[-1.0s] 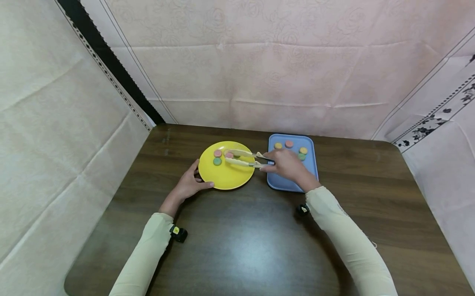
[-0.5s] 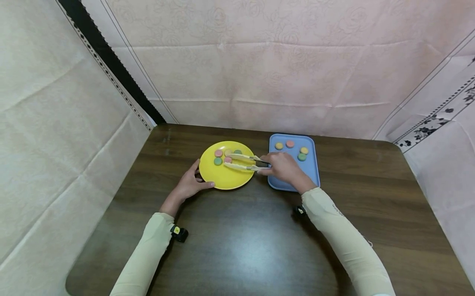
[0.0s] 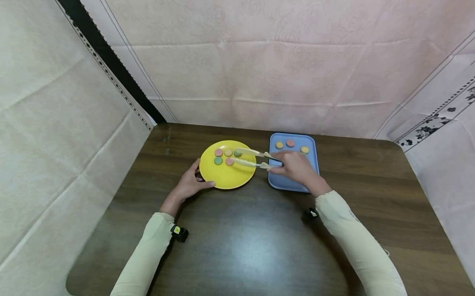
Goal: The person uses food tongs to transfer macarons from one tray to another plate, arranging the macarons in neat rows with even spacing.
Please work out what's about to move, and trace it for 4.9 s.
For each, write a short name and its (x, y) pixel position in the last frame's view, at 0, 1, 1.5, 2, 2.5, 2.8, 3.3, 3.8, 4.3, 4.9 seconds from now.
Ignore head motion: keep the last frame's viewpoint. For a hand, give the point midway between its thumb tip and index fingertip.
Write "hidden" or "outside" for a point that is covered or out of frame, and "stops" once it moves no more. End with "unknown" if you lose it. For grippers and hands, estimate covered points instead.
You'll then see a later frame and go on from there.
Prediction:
cream-tipped food tongs: (262, 160) (327, 164) (329, 167) (329, 166) (328, 167) (329, 167) (327, 166) (318, 162) (298, 157) (271, 157)
green macaron: (303, 156) (303, 156) (303, 156) (303, 156) (303, 156) (302, 156) (300, 155) (289, 150) (270, 147) (244, 150)
right hand: (267, 163) (332, 169) (336, 172) (336, 171) (335, 171) (335, 172) (334, 171) (324, 167) (305, 163) (277, 162)

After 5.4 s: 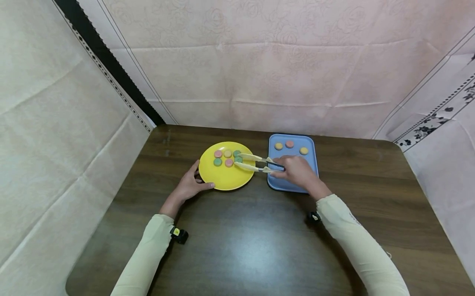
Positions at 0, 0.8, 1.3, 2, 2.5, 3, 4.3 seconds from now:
cream-tipped food tongs: (263, 164) (269, 161) (293, 151) (329, 155) (329, 158) (329, 159) (326, 162)
right hand: (269, 168) (274, 165) (300, 156) (333, 161) (335, 164) (334, 164) (331, 167)

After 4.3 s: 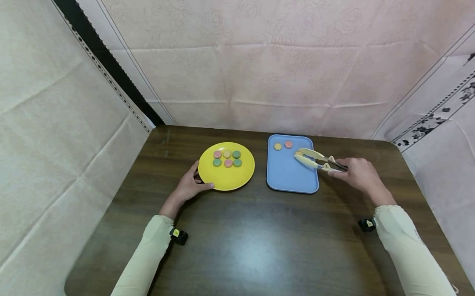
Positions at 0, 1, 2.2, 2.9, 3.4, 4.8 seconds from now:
cream-tipped food tongs: (325, 162) (318, 155) (256, 163) (244, 171) (244, 173) (308, 149)
yellow macaron: (299, 154) (290, 144) (229, 157) (218, 169) stops
right hand: (330, 167) (325, 160) (263, 167) (249, 175) (249, 176) (314, 155)

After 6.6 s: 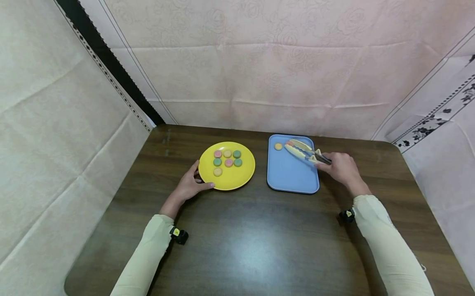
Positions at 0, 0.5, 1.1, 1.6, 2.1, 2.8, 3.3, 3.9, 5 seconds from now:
cream-tipped food tongs: (312, 154) (312, 152) (294, 154) (270, 163) (257, 173) (255, 175) (273, 155) (297, 148) (301, 154)
pink macaron: (289, 144) (288, 141) (266, 143) (242, 155) (231, 167) (229, 172) stops
right hand: (318, 160) (318, 159) (300, 160) (276, 168) (263, 177) (261, 178) (280, 161) (304, 153) (307, 159)

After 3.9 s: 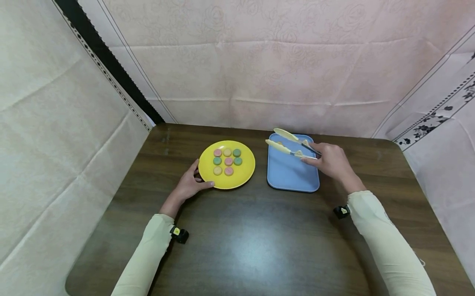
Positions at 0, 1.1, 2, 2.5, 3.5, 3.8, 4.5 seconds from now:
cream-tipped food tongs: (298, 146) (301, 152) (304, 151) (295, 154) (269, 170) (266, 172) (271, 170)
yellow macaron: hidden (279, 144) (279, 141) (267, 142) (242, 164) (239, 168) (238, 171)
right hand: (304, 152) (308, 157) (310, 157) (302, 159) (275, 175) (272, 177) (277, 174)

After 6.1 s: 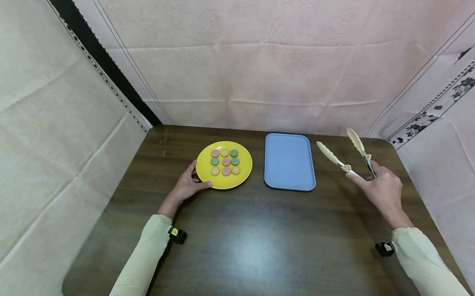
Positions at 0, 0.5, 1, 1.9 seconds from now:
cream-tipped food tongs: (355, 160) (357, 164) (352, 164) (350, 167)
right hand: (357, 170) (360, 173) (355, 177) (349, 177)

